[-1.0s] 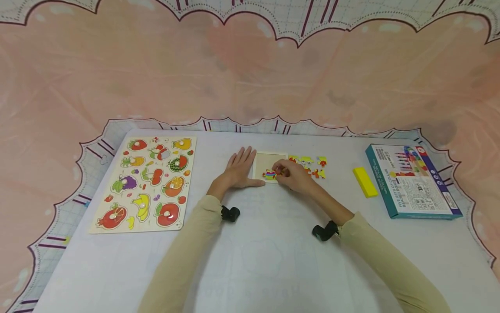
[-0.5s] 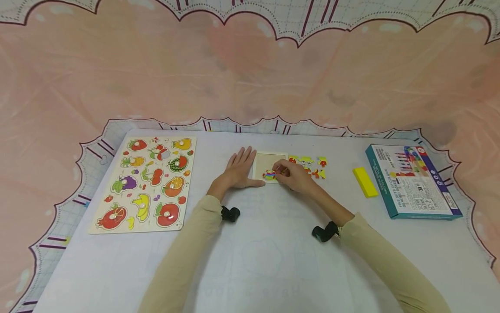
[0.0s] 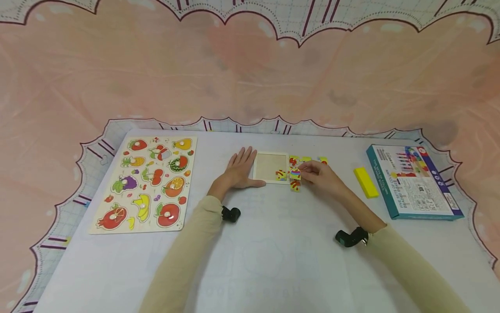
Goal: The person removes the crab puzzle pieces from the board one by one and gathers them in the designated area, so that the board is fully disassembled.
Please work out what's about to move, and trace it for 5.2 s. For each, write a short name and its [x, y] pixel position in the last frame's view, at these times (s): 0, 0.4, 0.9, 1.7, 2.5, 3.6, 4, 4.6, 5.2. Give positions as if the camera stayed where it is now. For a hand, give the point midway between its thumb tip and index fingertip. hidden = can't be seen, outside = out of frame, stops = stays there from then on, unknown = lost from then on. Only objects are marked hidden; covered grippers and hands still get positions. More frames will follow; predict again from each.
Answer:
yellow crab puzzle piece with purple and red patches: [295, 176] [309, 184] stops
yellow crab puzzle corner piece with red stripes: [281, 175] [281, 175] [281, 175] [281, 175] [281, 175] [282, 174] [282, 174] [282, 173] [313, 167]
right hand: [293, 172] [307, 182] [307, 185] [307, 188] [301, 180] [273, 174] [274, 176] [275, 173] [305, 169]

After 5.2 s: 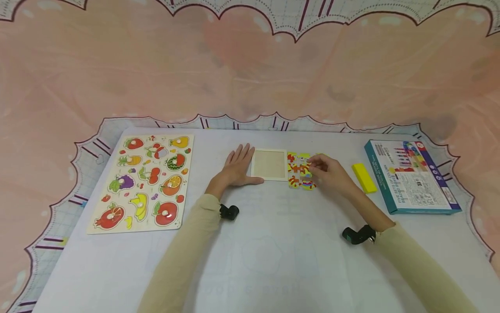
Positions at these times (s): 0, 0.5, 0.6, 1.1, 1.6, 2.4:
yellow crab puzzle corner piece with red stripes: [311, 163] [324, 182] [323, 184] [322, 184] [321, 185] hidden
right hand: [303, 166] [318, 177] [319, 178] [316, 179] [315, 181] unknown

